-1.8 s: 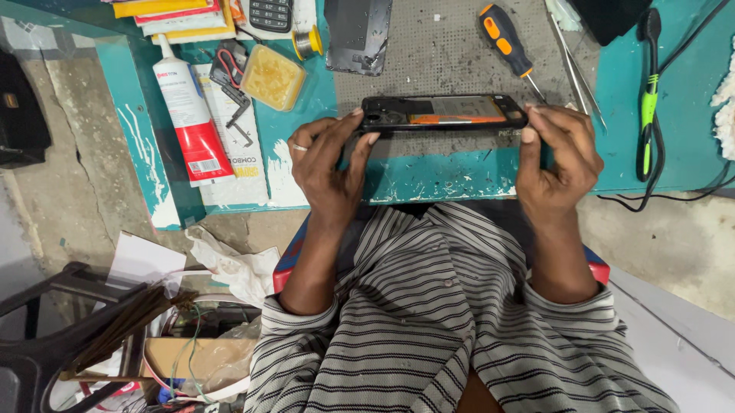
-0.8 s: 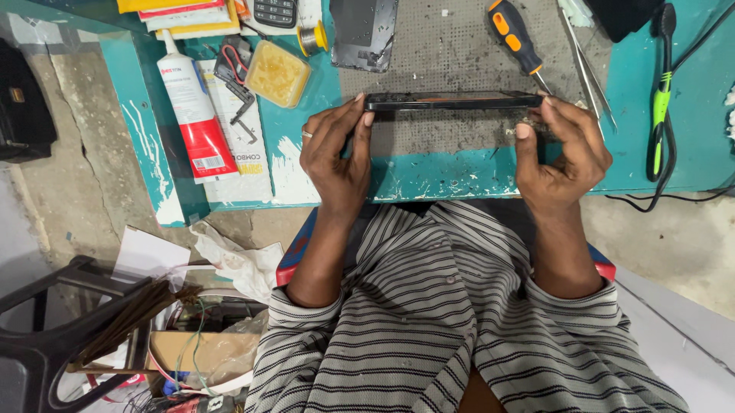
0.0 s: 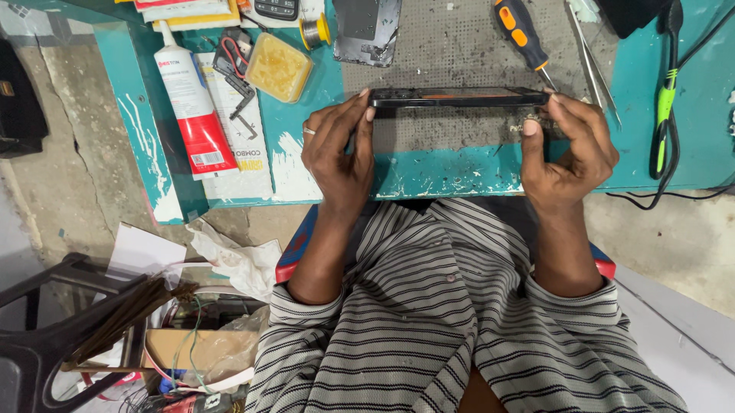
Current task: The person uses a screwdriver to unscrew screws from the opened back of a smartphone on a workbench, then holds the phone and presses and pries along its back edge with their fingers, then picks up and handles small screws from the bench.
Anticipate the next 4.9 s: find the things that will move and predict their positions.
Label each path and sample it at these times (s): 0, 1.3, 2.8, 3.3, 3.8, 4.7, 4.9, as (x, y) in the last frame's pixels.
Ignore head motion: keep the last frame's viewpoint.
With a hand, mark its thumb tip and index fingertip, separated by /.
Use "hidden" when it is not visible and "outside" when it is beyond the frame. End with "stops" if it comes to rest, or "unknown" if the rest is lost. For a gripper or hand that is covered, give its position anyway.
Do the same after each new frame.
left hand: (366, 111)/(366, 97) (366, 112)/(366, 98) (367, 107)/(363, 91) (379, 103)/(365, 83) (379, 105)/(368, 84) (384, 69)/(390, 63) (384, 71)/(386, 61)
right hand: (528, 118)/(549, 100) (525, 120)/(547, 103) (533, 103)/(544, 90) (530, 115)/(543, 105) (533, 114)/(545, 105) (550, 80)/(541, 67) (549, 79)/(540, 65)

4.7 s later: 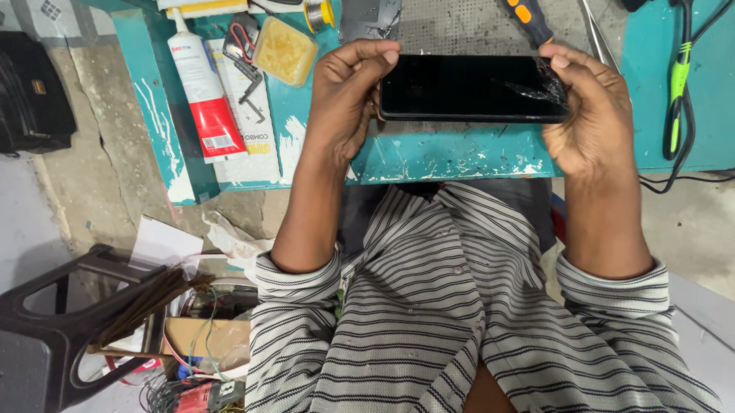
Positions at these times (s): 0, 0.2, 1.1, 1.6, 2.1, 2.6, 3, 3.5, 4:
black smartphone with open back and cracked screen: (473, 88) (470, 89) (461, 84) (459, 77) (464, 78) (414, 86) (404, 94) (407, 90) (444, 42)
left hand: (391, 55)/(397, 49) (391, 57)/(393, 47) (472, 126)/(436, 60) (480, 117)/(431, 43) (489, 118)/(430, 54) (456, 95)/(392, 74) (453, 98)/(389, 92) (453, 95)/(390, 97) (480, 48)/(419, 19)
right hand: (560, 63)/(551, 50) (559, 62)/(549, 49) (495, 149)/(528, 136) (509, 135)/(510, 116) (515, 134)/(519, 104) (455, 124)/(500, 74) (456, 136)/(473, 91) (459, 116)/(474, 89) (489, 116)/(524, 88)

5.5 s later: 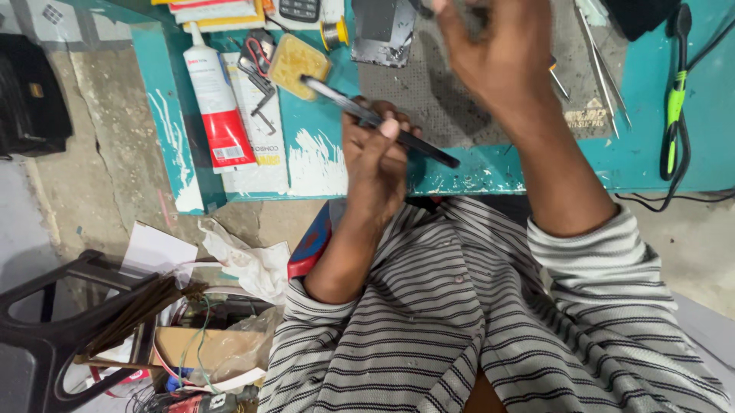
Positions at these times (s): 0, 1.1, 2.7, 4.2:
black smartphone with open back and cracked screen: (380, 120) (469, 92) (478, 103) (484, 106)
left hand: (394, 129)/(369, 100) (499, 118)/(466, 67) (510, 150)/(480, 77) (514, 156)/(481, 74)

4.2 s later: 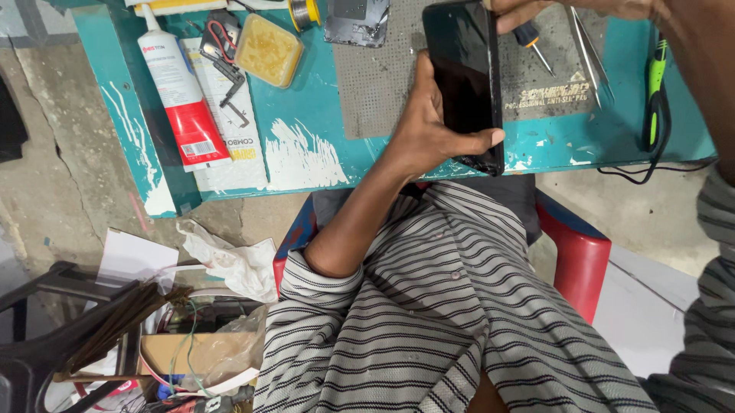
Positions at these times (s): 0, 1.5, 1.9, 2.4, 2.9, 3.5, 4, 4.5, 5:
black smartphone with open back and cracked screen: (465, 86) (478, 94) (494, 101) (466, 90) (432, 77) (433, 76) (432, 78) (436, 77) (427, 70)
left hand: (498, 137)/(460, 53) (454, 131)/(446, 54) (454, 134)/(466, 59) (451, 91)/(479, 71) (442, 80)/(449, 85) (447, 76)/(451, 79) (452, 75)/(452, 78) (453, 85)/(461, 80) (454, 99)/(402, 26)
right hand: (478, 7)/(470, 4) (534, 109)/(558, 67) (539, 117)/(514, 58) (548, 125)/(546, 95) (502, 134)/(506, 121) (506, 138)/(509, 112) (503, 124)/(506, 104) (577, 62)/(539, 65) (518, 156)/(530, 131)

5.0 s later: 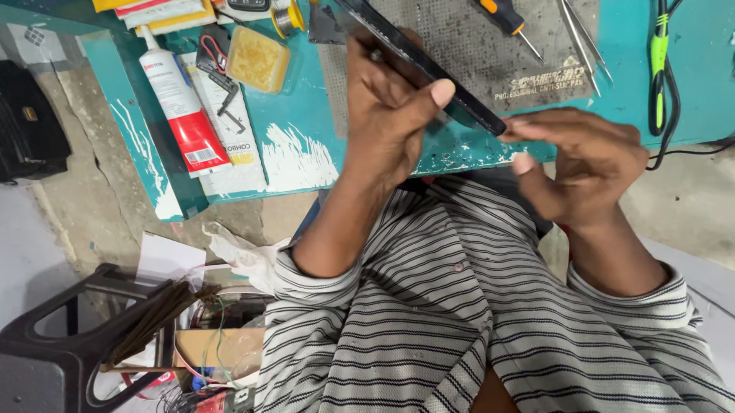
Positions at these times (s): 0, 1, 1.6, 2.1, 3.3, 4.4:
black smartphone with open back and cracked screen: (416, 67) (424, 67) (425, 64) (425, 64) (421, 67) (399, 68)
left hand: (443, 94)/(389, 24) (450, 90)/(413, 28) (474, 112)/(404, 42) (469, 110)/(407, 33) (465, 105)/(410, 19) (421, 90)/(396, 55)
right hand: (513, 147)/(525, 121) (493, 138)/(495, 126) (492, 145)/(486, 100) (485, 146)/(482, 121) (492, 152)/(475, 119) (488, 130)/(500, 103)

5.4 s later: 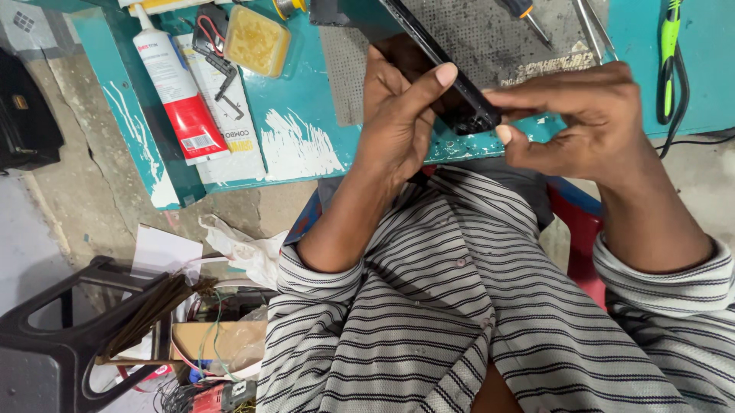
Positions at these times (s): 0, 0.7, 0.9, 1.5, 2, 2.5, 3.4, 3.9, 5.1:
left hand: (449, 71)/(416, 37) (453, 73)/(408, 20) (455, 76)/(403, 14) (467, 82)/(413, 16) (472, 83)/outside (468, 78)/outside (461, 81)/outside (449, 71)/(417, 2) (444, 71)/(425, 16)
right hand: (499, 125)/(497, 93) (481, 127)/(482, 104) (479, 130)/(478, 106) (477, 130)/(474, 103) (471, 133)/(475, 106) (468, 126)/(473, 99) (468, 147)/(465, 102) (468, 131)/(464, 94) (479, 141)/(480, 99)

